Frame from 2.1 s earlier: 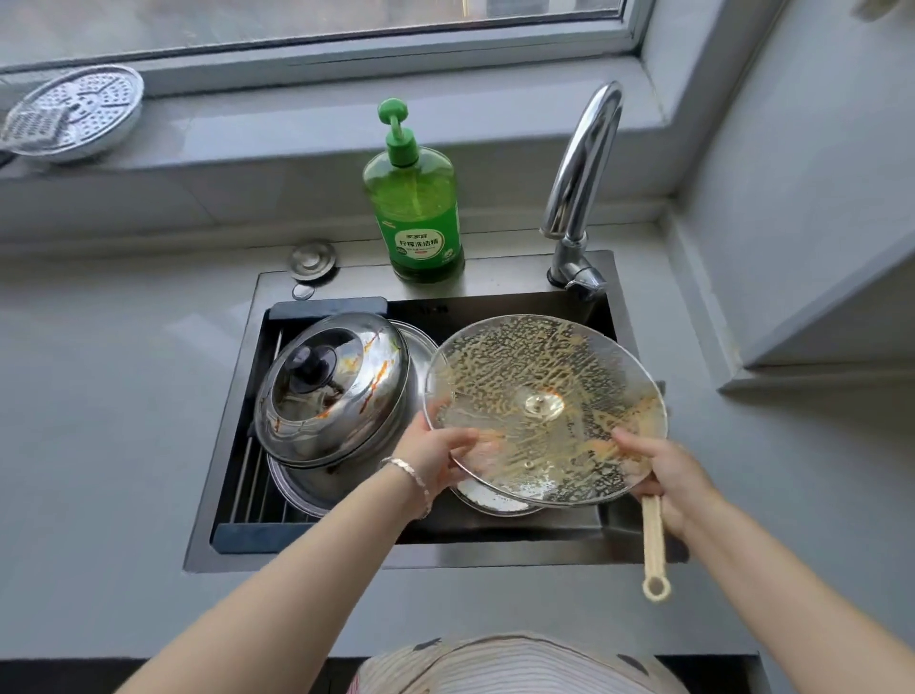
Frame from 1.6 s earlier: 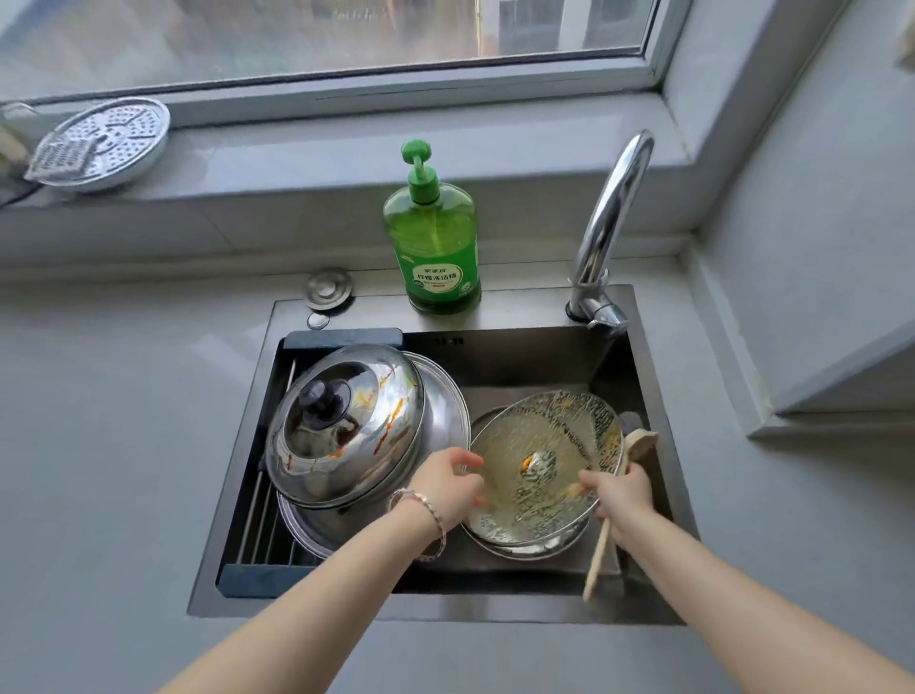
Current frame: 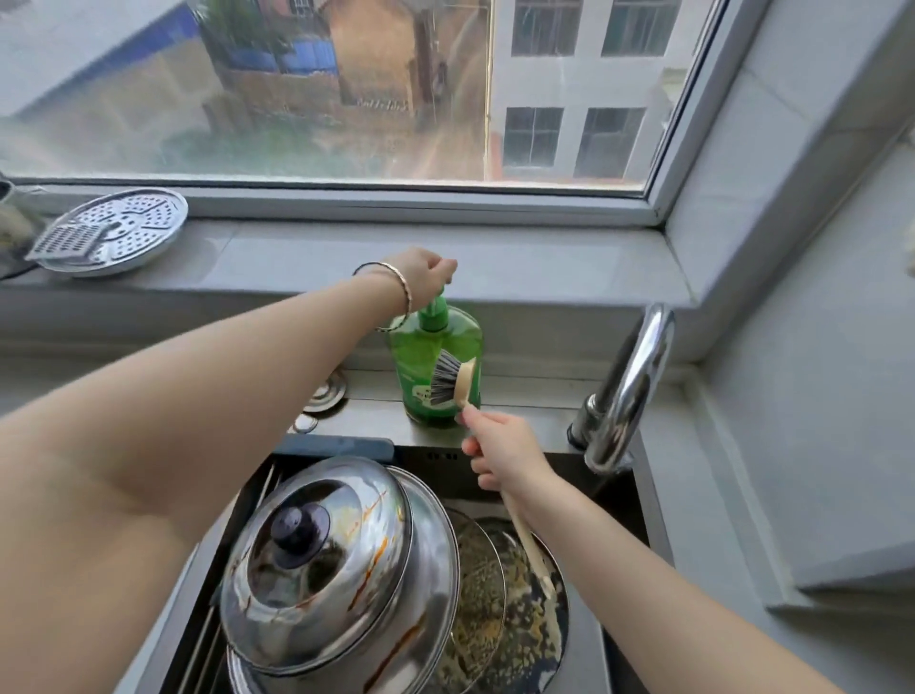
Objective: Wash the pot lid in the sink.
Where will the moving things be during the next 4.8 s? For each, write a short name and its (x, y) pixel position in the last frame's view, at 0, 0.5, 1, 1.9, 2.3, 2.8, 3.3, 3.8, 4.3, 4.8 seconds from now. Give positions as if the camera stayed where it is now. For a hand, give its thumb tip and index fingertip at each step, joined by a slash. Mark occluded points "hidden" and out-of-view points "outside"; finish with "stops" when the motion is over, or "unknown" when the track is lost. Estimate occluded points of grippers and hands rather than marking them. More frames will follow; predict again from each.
wooden-handled dish brush: (490, 455) (475, 428) (488, 461) (540, 627) (567, 645) outside outside outside (585, 656) outside
domed steel pot lid with black knob: (316, 562) (316, 562) (316, 562) (312, 563) (312, 534) (452, 626) (473, 683) outside (489, 670) (485, 637)
left hand: (452, 259)/(446, 285) (450, 269)/(451, 297) (417, 255)/(418, 248) (284, 585)/(291, 611) (315, 536)/(310, 537) (382, 545)/(406, 611) (399, 570)/(426, 667) outside (518, 661)/(513, 652) (491, 575)/(468, 609)
right hand: (463, 405)/(451, 420) (446, 379)/(436, 394) (457, 410)/(447, 428) (512, 606)/(517, 631) (539, 619)/(537, 579) (512, 693)/(507, 634) outside/(498, 658) outside/(519, 637) (553, 640)/(541, 585) (554, 689)/(536, 634)

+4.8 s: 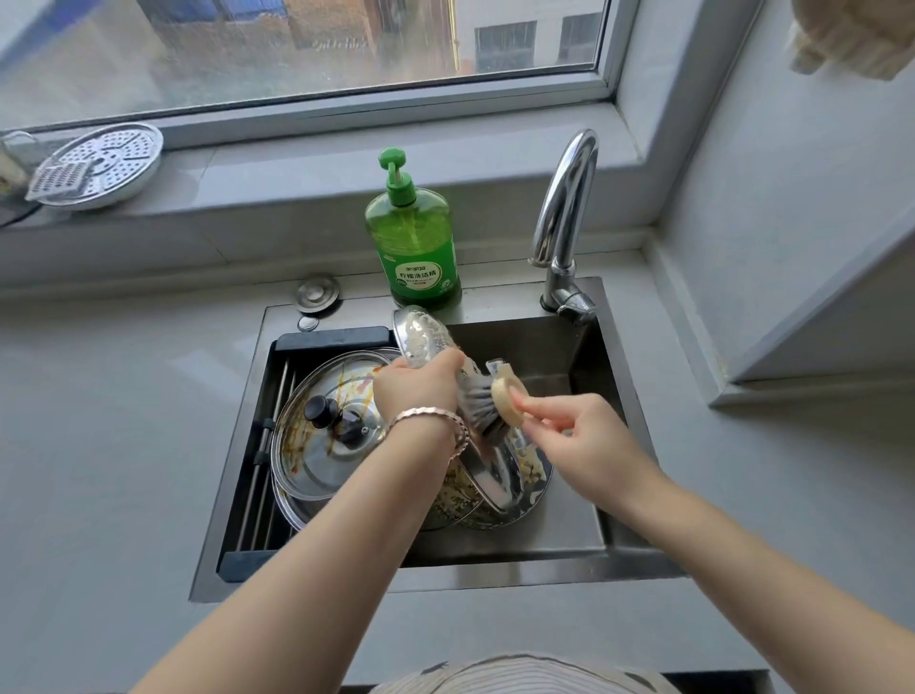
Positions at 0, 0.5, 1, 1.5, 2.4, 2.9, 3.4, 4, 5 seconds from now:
wooden-handled dish brush: (540, 419) (563, 440) (549, 413) (552, 433) (569, 442) (601, 417) (585, 453) (533, 436) (537, 424)
domed steel pot lid with black knob: (465, 405) (468, 401) (468, 399) (461, 397) (427, 382) (442, 406) (494, 442) (462, 429) (444, 401)
left hand: (462, 355)/(444, 369) (455, 352)/(436, 370) (469, 362)/(455, 371) (457, 360)/(438, 367) (401, 348)/(391, 369) (421, 362)/(408, 373) (473, 355)/(479, 376) (461, 382)/(453, 392) (436, 363)/(421, 367)
right hand: (513, 415)/(500, 388) (541, 432)/(526, 404) (530, 409)/(518, 384) (531, 434)/(516, 405) (546, 436)/(538, 403) (564, 418)/(580, 390) (517, 391)/(540, 405) (510, 419)/(484, 371) (508, 410)/(492, 369)

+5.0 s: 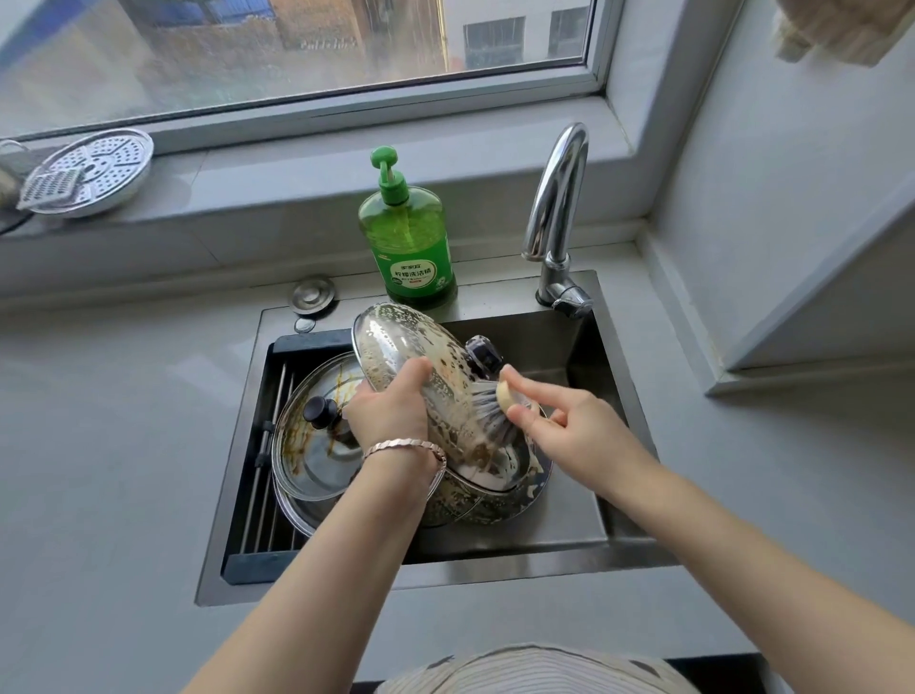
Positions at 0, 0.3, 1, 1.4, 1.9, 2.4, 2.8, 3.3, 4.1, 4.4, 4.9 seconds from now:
wooden-handled dish brush: (535, 416) (535, 411) (543, 446) (536, 447) (571, 416) (540, 410) (574, 425) (560, 448) (588, 424) (590, 410) (561, 433)
domed steel pot lid with black knob: (442, 396) (447, 405) (421, 388) (419, 381) (440, 380) (443, 404) (434, 398) (422, 400) (502, 421) (499, 421) (457, 412)
left hand: (434, 360)/(418, 365) (441, 370)/(430, 374) (402, 355)/(389, 372) (394, 355)/(388, 368) (436, 363)/(424, 360) (432, 374)/(415, 374) (417, 366)/(409, 372) (395, 371)/(390, 379) (457, 352)/(469, 366) (486, 412)/(481, 403) (465, 398)/(447, 392)
right hand: (506, 404)/(489, 363) (502, 401)/(488, 362) (503, 433)/(497, 386) (499, 444)/(492, 393) (539, 402)/(532, 366) (521, 402)/(513, 362) (544, 415)/(539, 383) (541, 442)/(534, 401) (513, 358)/(532, 364) (515, 343)/(539, 362) (535, 421)/(519, 378)

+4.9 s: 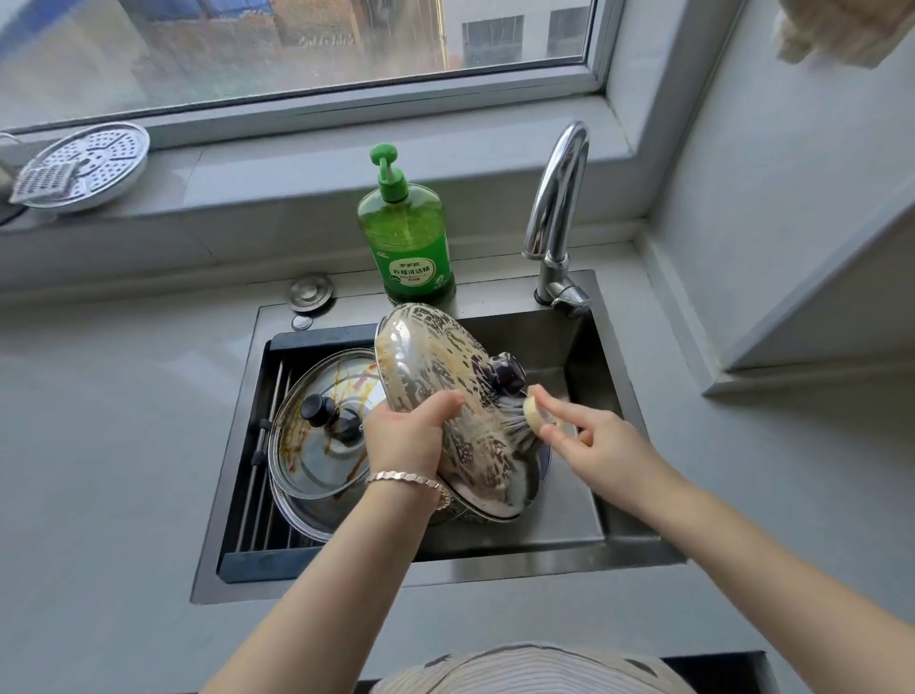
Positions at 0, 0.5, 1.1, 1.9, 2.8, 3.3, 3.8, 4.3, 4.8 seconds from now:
wooden-handled dish brush: (560, 432) (535, 410) (546, 420) (502, 424) (577, 390) (546, 397) (557, 371) (563, 378) (591, 375)
domed steel pot lid with black knob: (456, 411) (450, 413) (439, 394) (402, 369) (411, 352) (426, 366) (448, 394) (446, 406) (437, 402)
left hand: (464, 396)/(446, 390) (461, 400)/(448, 385) (438, 367)/(425, 365) (399, 355)/(387, 381) (374, 343)/(381, 333) (405, 351)/(395, 339) (412, 384)/(409, 362) (412, 395)/(412, 373) (385, 393)/(410, 367)
right hand: (534, 419)/(518, 377) (506, 397)/(495, 358) (513, 406)/(503, 371) (471, 413)/(474, 350) (552, 383)/(550, 342) (531, 394)/(523, 350) (539, 370)/(530, 334) (542, 370)/(534, 340) (570, 370)/(566, 345)

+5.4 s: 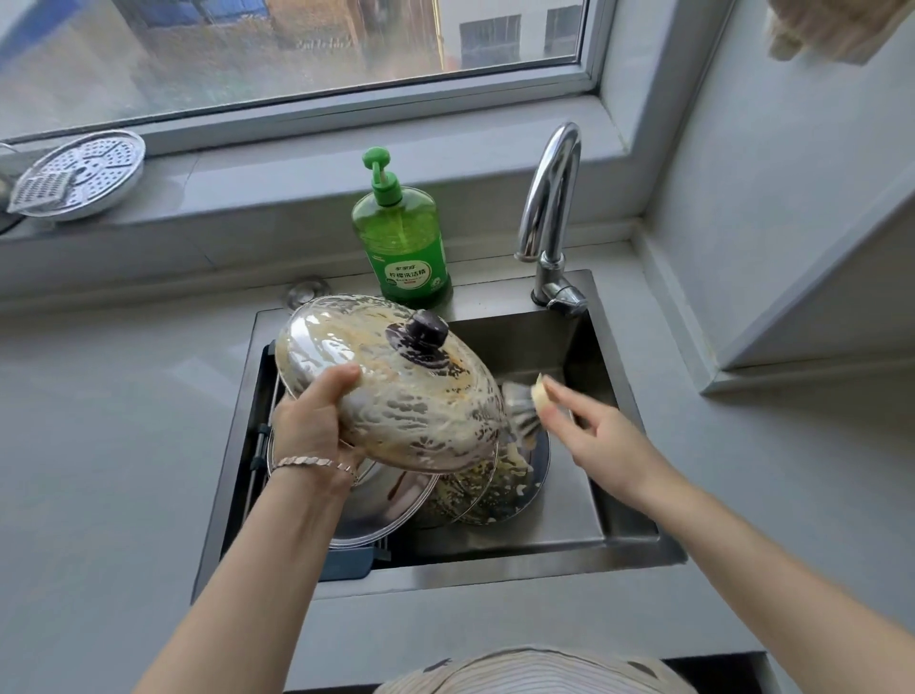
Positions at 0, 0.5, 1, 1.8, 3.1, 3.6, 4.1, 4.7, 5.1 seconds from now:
wooden-handled dish brush: (568, 414) (587, 394) (617, 436) (609, 399) (679, 455) (553, 485) (583, 431) (570, 412) (548, 413)
domed steel pot lid with black knob: (393, 382) (434, 403) (455, 420) (474, 415) (517, 419) (496, 428) (499, 431) (495, 428) (489, 429)
left hand: (368, 373)/(364, 361) (445, 402)/(437, 388) (459, 407)/(443, 391) (461, 397)/(452, 382) (447, 495)/(458, 446) (446, 504)/(436, 419) (448, 499)/(439, 415) (446, 499)/(431, 407) (442, 494)/(435, 410)
right hand: (533, 397)/(531, 365) (500, 354)/(492, 312) (517, 397)/(503, 345) (579, 387)/(582, 352) (627, 409)/(630, 401) (510, 466)/(470, 427) (557, 419)/(523, 398) (547, 402)/(517, 386) (519, 404)/(491, 387)

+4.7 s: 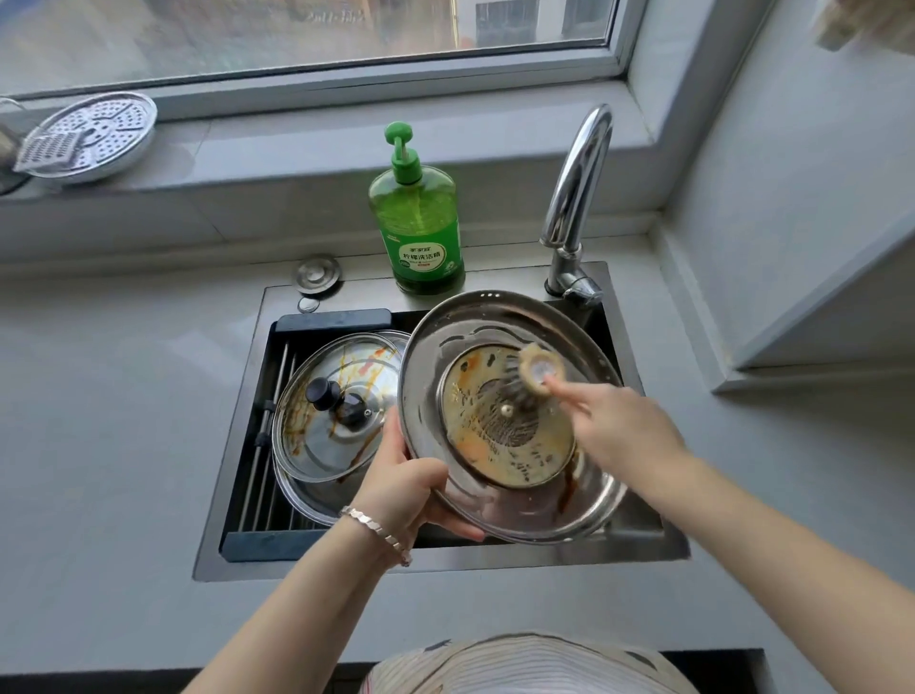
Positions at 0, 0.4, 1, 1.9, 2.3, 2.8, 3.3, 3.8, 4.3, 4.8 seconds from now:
wooden-handled dish brush: (586, 403) (564, 403) (593, 412) (498, 418) (534, 391) (604, 376) (605, 404) (630, 451) (637, 387) (598, 395)
domed steel pot lid with black knob: (512, 415) (507, 416) (494, 422) (542, 425) (538, 451) (511, 422) (505, 429) (480, 391) (522, 463) (524, 454)
left hand: (459, 484)/(447, 391) (456, 479)/(453, 394) (442, 483)/(434, 398) (464, 490)/(470, 405) (466, 487)/(469, 401) (460, 478)/(450, 400) (447, 477)/(448, 395) (432, 467)/(407, 399) (419, 435)/(421, 438) (438, 483)/(458, 417)
right hand: (563, 393)/(533, 375) (535, 392)/(507, 375) (568, 401)/(539, 385) (479, 410)/(440, 376) (521, 385)/(473, 349) (584, 362)/(553, 340) (595, 392)/(559, 364) (576, 389)/(592, 410) (586, 392)/(575, 376) (561, 382)/(524, 357)

